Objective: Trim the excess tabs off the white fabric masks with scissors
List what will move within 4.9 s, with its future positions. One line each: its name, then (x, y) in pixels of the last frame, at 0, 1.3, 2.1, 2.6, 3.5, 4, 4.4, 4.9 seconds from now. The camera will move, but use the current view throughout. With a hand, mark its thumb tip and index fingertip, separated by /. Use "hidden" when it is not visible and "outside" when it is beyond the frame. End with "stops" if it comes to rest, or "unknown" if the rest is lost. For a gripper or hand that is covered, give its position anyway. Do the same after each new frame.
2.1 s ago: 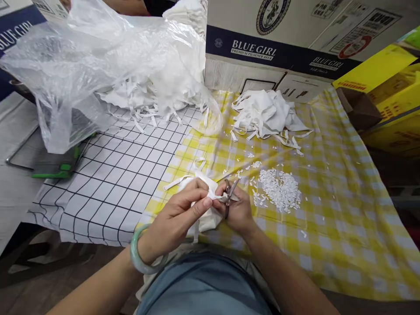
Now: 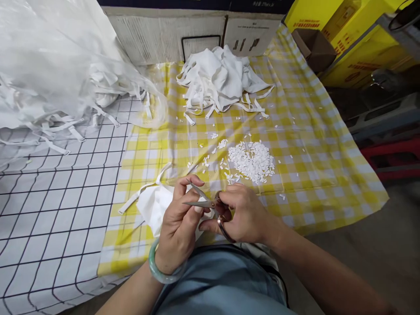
metal scissors with copper handles: (215, 207) outside (221, 116) (208, 141) (188, 170) (178, 215) (181, 208) (224, 202)
white fabric mask: (159, 207) outside (201, 42) hidden hidden hidden hidden hidden
white fabric mask: hidden hidden hidden hidden (123, 140) (138, 189) (129, 185) (158, 179)
bunch of white fabric masks: (43, 105) (43, 105) (41, 90) (39, 81) (65, 179) stops
left hand: (201, 204)/(214, 215) outside unknown
right hand: (200, 224)/(226, 217) outside (207, 121)/(215, 123) (194, 146)/(204, 147) (165, 184)/(178, 179) (175, 228)/(177, 210) (160, 225)/(177, 206) (214, 219)/(233, 211)

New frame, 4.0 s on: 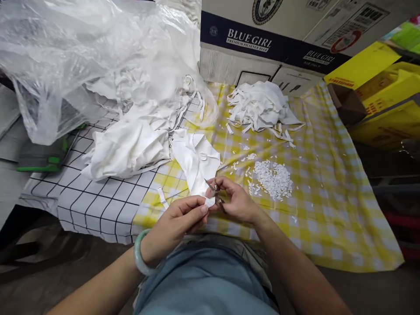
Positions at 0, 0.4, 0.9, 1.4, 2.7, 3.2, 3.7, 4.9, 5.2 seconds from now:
metal scissors with copper handles: (217, 194) (224, 188) (250, 199) (252, 198) (282, 195) (230, 163) (228, 151) (226, 175) (242, 181)
white fabric mask: (196, 164) (200, 157) (214, 162) (219, 162) (218, 175) (217, 185) (221, 185) (210, 191) (224, 193)
left hand: (208, 205)/(207, 215) (211, 189)/(219, 197) (243, 185)/(246, 195) (245, 187)/(248, 197) (234, 207)/(234, 207) (212, 162)/(211, 166) (218, 165)/(215, 167) (209, 155)/(217, 166) (222, 166)/(228, 176)
right hand: (212, 202)/(216, 190) (208, 194)/(218, 186) (240, 209)/(257, 209) (243, 206)/(260, 209) (265, 196)/(271, 195) (227, 170)/(230, 164) (218, 164)/(221, 159) (203, 184)/(211, 183) (220, 189)/(231, 187)

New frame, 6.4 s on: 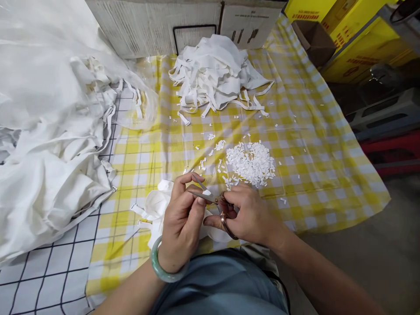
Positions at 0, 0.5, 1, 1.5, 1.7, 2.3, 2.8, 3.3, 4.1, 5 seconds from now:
metal scissors with copper handles: (218, 203) (248, 202) (239, 83) (180, 152) (137, 167) (178, 209) (211, 288) (142, 228) (121, 263) (179, 231)
white fabric mask: (159, 208) (196, 221) (179, 77) (178, 37) hidden hidden hidden hidden hidden hidden
white fabric mask: hidden hidden hidden hidden outside (114, 222) (118, 234) (97, 276) (99, 231) (87, 234)
left hand: (201, 195)/(210, 209) (194, 214)/(194, 219) (149, 91)/(153, 85) (123, 179)/(98, 157) (71, 205)/(86, 201) (134, 262)/(138, 265) (154, 246)/(182, 231) outside outside (135, 237)/(158, 256)
right hand: (206, 218)/(230, 216) (228, 224)/(238, 206) (197, 94)/(214, 83) (161, 170)/(179, 157) (125, 188)/(137, 165) (187, 202)/(178, 203) (202, 286)/(203, 288) (127, 276)/(150, 229) (131, 281)/(112, 274) (153, 255)/(176, 228)

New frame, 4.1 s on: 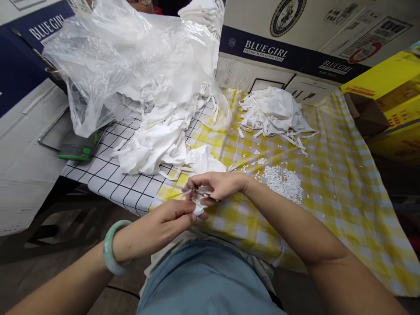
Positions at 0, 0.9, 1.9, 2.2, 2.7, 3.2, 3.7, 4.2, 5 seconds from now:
metal scissors with copper handles: (201, 192) (232, 195) (250, 203) (250, 203) (260, 205) (277, 196) (249, 164) (249, 163) (300, 165)
white fabric mask: (203, 168) (209, 164) (219, 167) (220, 167) (224, 168) (222, 187) (213, 188) (215, 188) (235, 175)
left hand: (202, 217)/(199, 230) (229, 176)/(233, 192) (243, 186)/(242, 201) (244, 187)/(244, 200) (258, 186)/(256, 200) (208, 190)/(213, 189) (181, 165)/(190, 160) (178, 171)/(183, 168) (196, 137)/(200, 144)
right hand: (203, 205)/(196, 195) (219, 198)/(226, 195) (237, 210)/(256, 215) (237, 208)/(255, 215) (249, 204)/(264, 219) (258, 199)/(267, 197) (235, 171)/(239, 171) (232, 166)/(241, 168) (268, 163)/(280, 168)

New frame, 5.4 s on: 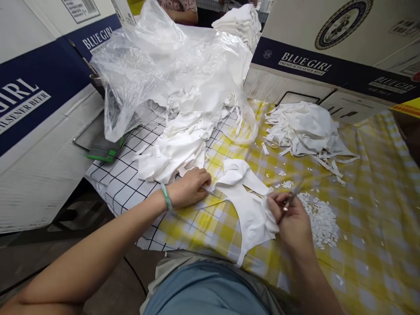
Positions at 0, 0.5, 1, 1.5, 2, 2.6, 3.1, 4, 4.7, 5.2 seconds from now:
metal scissors with copper handles: (289, 201) (253, 176) (271, 206) (278, 225) (279, 226) (297, 241) (235, 223) (256, 180) (264, 194) (277, 203)
white fabric mask: (247, 206) (233, 191) (239, 218) (232, 205) (237, 202) (246, 207) (230, 210) (321, 117) hidden hidden
white fabric mask: hidden hidden hidden hidden hidden hidden hidden (166, 159) (216, 194) (227, 200)
left hand: (208, 191)/(211, 189) (222, 199)/(221, 210) (245, 185)/(248, 200) (269, 207)/(267, 223) (276, 211)/(279, 229) (298, 222)/(296, 240) (220, 218)/(237, 209) (226, 164)/(225, 151) (231, 186)/(245, 185) (244, 186)/(239, 190)
right hand: (269, 199)/(278, 201) (232, 182)/(241, 181) (248, 211)/(253, 209) (263, 237)/(286, 242) (265, 235)/(286, 242) (288, 240)/(305, 262) (242, 222)/(244, 217) (242, 187)/(251, 185) (246, 196)/(256, 193) (252, 205)/(263, 203)

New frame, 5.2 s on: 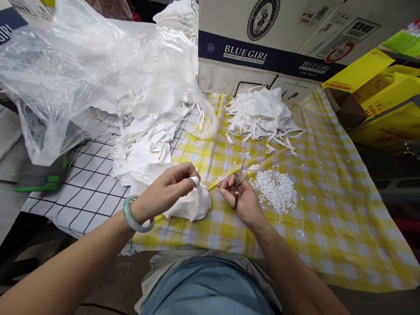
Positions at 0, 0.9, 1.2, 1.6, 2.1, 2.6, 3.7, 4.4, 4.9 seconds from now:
metal scissors with copper handles: (236, 186) (234, 186) (224, 197) (235, 212) (235, 214) (236, 214) (261, 205) (228, 210) (229, 180)
white fabric mask: (184, 197) (220, 209) (213, 221) (194, 197) (195, 196) (198, 196) (208, 214) (200, 212) (204, 212)
left hand: (200, 179)/(197, 184) (229, 202)/(237, 217) (218, 189)/(227, 203) (224, 197)/(231, 212) (226, 200)/(233, 216) (231, 201)/(236, 216) (183, 185)/(192, 179) (173, 212)/(177, 210) (189, 219)/(187, 234)
right hand: (214, 194)/(226, 189) (215, 203)/(220, 194) (207, 209)/(212, 203) (220, 227)/(242, 221) (220, 226)/(242, 225) (221, 223)/(244, 228) (248, 204)/(255, 203) (226, 210)/(223, 203) (209, 205)/(216, 192)

